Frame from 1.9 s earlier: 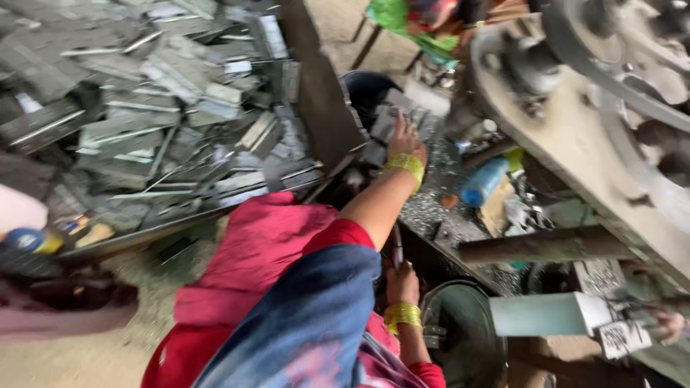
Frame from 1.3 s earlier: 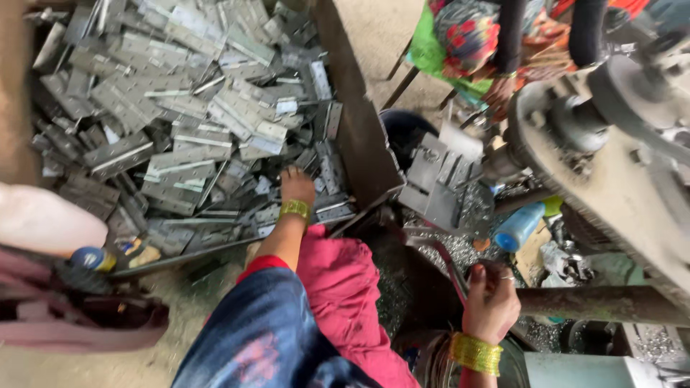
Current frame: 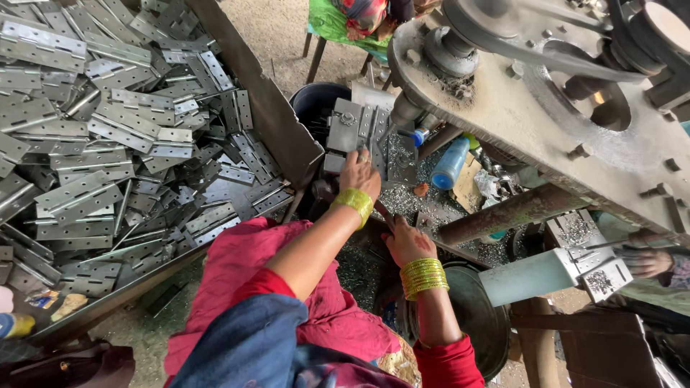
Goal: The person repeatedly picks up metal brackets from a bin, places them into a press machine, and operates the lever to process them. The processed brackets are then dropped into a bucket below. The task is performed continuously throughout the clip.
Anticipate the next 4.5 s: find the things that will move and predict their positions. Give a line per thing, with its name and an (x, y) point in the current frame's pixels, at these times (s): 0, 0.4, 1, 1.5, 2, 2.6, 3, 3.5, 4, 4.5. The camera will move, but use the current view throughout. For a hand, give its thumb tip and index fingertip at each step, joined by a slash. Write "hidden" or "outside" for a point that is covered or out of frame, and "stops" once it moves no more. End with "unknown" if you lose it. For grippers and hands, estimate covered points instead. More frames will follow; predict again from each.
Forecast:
bent metal press lever: (384, 213) (374, 236) (384, 224) (380, 232) (379, 217) (388, 224) (389, 224) (383, 215) (383, 222) (377, 232)
steel hinge bracket: (372, 127) (371, 127) (374, 110) (372, 99) (372, 88) hidden hidden hidden hidden hidden
steel hinge bracket: hidden hidden hidden hidden hidden (382, 160) (380, 165) (369, 150) (370, 135) (369, 127)
left hand: (373, 179)/(367, 182) (373, 180)/(367, 178) (373, 160)/(366, 159) (374, 152)/(371, 140) (359, 182)/(365, 160) (381, 179)/(379, 174) (379, 180)/(371, 180) (372, 173)/(359, 173) (371, 166)/(365, 170) (371, 155)/(370, 143)
right hand: (389, 234)/(400, 225) (378, 266)/(389, 265) (386, 251)/(399, 255) (383, 257)/(395, 260) (395, 228)/(419, 214) (407, 220)/(413, 219) (406, 217)/(412, 215) (391, 228)/(405, 224) (384, 250)/(396, 251) (380, 256)/(392, 261)

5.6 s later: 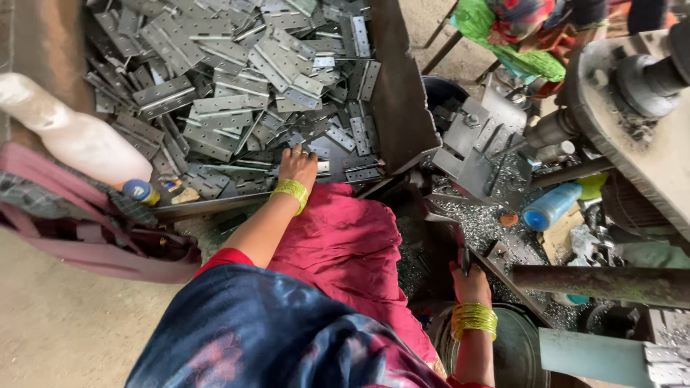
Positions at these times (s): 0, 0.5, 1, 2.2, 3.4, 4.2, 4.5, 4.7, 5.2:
bent metal press lever: (457, 230) (456, 247) (480, 221) (459, 240) (453, 241) (460, 233) (463, 240) (464, 230) (448, 246)
steel hinge bracket: (310, 167) (473, 224) (484, 152) (496, 143) (504, 118) hidden hidden hidden hidden
steel hinge bracket: hidden hidden hidden hidden hidden (511, 170) (480, 161) (468, 173) (476, 167)
left hand: (309, 162)/(310, 157) (462, 221)/(464, 213) (469, 172)/(469, 158) (465, 194)/(453, 190) (470, 170)/(470, 160) (490, 189)/(506, 185) (474, 187)/(471, 186) (459, 196)/(448, 196) (467, 196)/(459, 195)
right hand: (452, 262)/(464, 271) (457, 232)/(451, 234) (481, 237)/(492, 240) (450, 265)/(460, 270) (443, 271)/(450, 279) (454, 250)/(465, 251) (454, 251)/(473, 250) (457, 247)/(474, 253) (442, 272)/(454, 276)

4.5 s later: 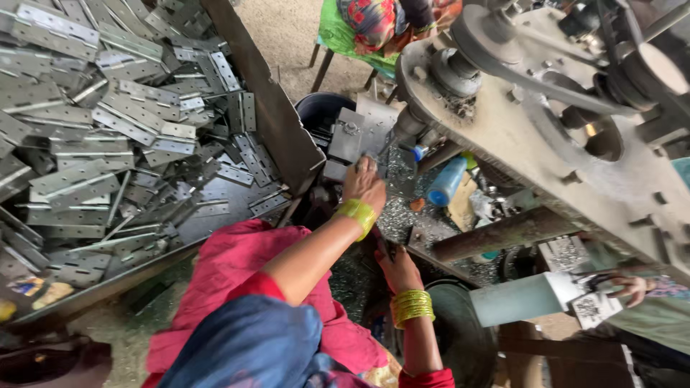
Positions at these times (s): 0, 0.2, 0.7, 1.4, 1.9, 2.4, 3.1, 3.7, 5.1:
bent metal press lever: (379, 237) (378, 227) (373, 246) (367, 249) (368, 245) (371, 244) (374, 247) (371, 239) (378, 235)
steel hinge bracket: (372, 162) (366, 175) (370, 167) (369, 156) (366, 145) hidden hidden hidden hidden
steel hinge bracket: (256, 158) (256, 158) (256, 158) (256, 158) (256, 158) (256, 158) (245, 152) (322, 205) (373, 141)
left hand: (374, 186)/(371, 185) (364, 198)/(356, 200) (370, 196)/(364, 196) (372, 185)/(365, 189) (366, 176)/(363, 173) (368, 169)/(373, 144) (261, 159)/(249, 145) (309, 201)/(314, 198) (376, 185)/(362, 185)
right hand: (374, 250)/(391, 242) (377, 245)/(394, 245) (374, 272)/(386, 271) (372, 269)/(383, 274) (368, 272)/(380, 277) (367, 275)/(378, 279) (375, 284)/(388, 287) (371, 266)/(383, 269) (377, 256)/(393, 256)

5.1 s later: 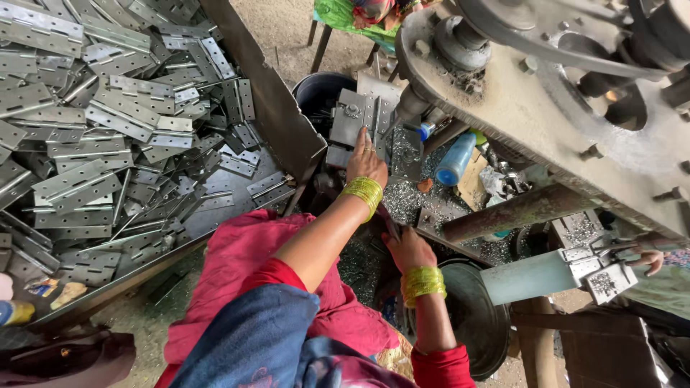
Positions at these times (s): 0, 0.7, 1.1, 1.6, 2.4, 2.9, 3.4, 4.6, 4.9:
bent metal press lever: (386, 218) (378, 231) (376, 229) (378, 229) (389, 219) (376, 235) (376, 231) (375, 220) (380, 226)
steel hinge bracket: (375, 121) (378, 112) (376, 99) (377, 88) hidden hidden hidden hidden hidden
left hand: (382, 167)/(367, 168) (376, 163)/(370, 155) (369, 154)/(365, 141) (379, 144)/(375, 131) (376, 176)/(372, 172) (374, 170)/(369, 168) (374, 164)/(369, 156) (319, 191)/(321, 185) (251, 167)/(251, 161)
right hand: (386, 239)/(402, 238) (378, 256)/(390, 259) (378, 254)/(390, 257) (375, 261)/(388, 262) (402, 216)/(430, 208) (372, 259)/(386, 255) (377, 256)/(388, 257) (380, 255)/(392, 257) (383, 265)/(394, 266)

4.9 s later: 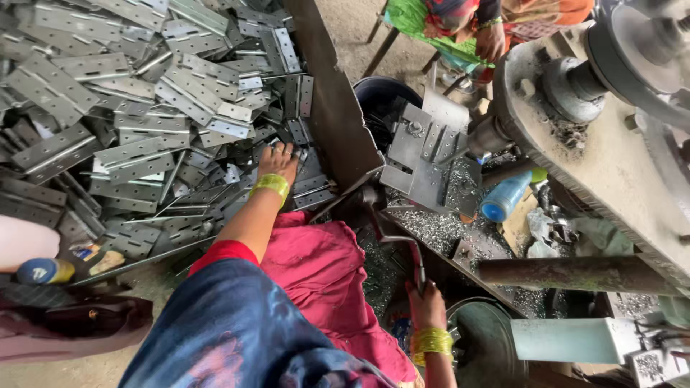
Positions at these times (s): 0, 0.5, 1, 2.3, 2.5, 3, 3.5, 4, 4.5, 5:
bent metal press lever: (412, 244) (413, 246) (410, 242) (405, 252) (409, 248) (416, 244) (419, 238) (418, 239) (438, 257) (424, 235)
steel hinge bracket: (293, 157) (282, 155) (272, 167) (436, 137) (437, 136) (442, 124) (441, 112) hidden hidden hidden
steel hinge bracket: hidden hidden hidden hidden hidden hidden hidden hidden (448, 158) (423, 163)
left hand: (296, 160)/(296, 154) (290, 178)/(294, 166) (290, 177)/(277, 169) (418, 193)/(408, 188) (424, 191)/(419, 182) (413, 174)/(423, 162) (416, 169)/(423, 154) (413, 181)/(420, 164) (456, 176)/(448, 179) (422, 193)/(407, 190)
right hand: (407, 285)/(418, 287) (408, 286)/(419, 291) (404, 282)/(415, 283) (399, 276)/(409, 279) (407, 274)/(417, 275) (413, 272)/(425, 274) (415, 269)/(429, 274) (423, 263)/(444, 261) (463, 244)/(496, 237) (439, 248)/(460, 245)

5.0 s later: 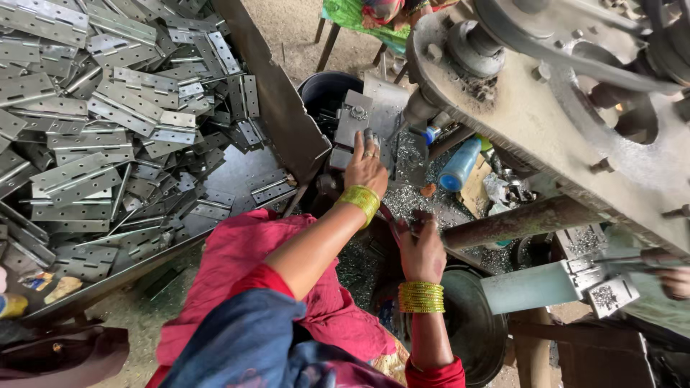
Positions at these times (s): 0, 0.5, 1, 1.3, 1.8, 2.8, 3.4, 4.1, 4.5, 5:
bent metal press lever: (387, 214) (387, 220) (388, 221) (381, 229) (378, 229) (385, 208) (385, 208) (384, 206) (386, 209) (414, 228)
steel hinge bracket: (376, 148) (376, 136) (382, 124) (374, 120) hidden hidden hidden hidden hidden hidden
steel hinge bracket: (272, 189) (272, 189) (272, 189) (272, 189) (272, 189) (276, 183) (272, 176) (378, 167) (374, 160) (371, 186)
left hand: (380, 175)/(366, 175) (376, 167)/(373, 162) (376, 153)/(377, 147) (368, 157)/(369, 150) (372, 167)/(382, 150) (275, 177)/(271, 157) (273, 179)/(266, 169) (362, 170)/(375, 163) (377, 173)/(377, 172) (349, 190)/(354, 168)
right hand: (402, 224)/(421, 218) (389, 246)/(400, 250) (388, 250)/(403, 251) (378, 256)/(392, 259) (379, 263)/(389, 264) (428, 216)/(446, 208) (424, 219)/(443, 213) (397, 226)/(413, 219) (393, 224)/(407, 219) (358, 207)/(355, 205)

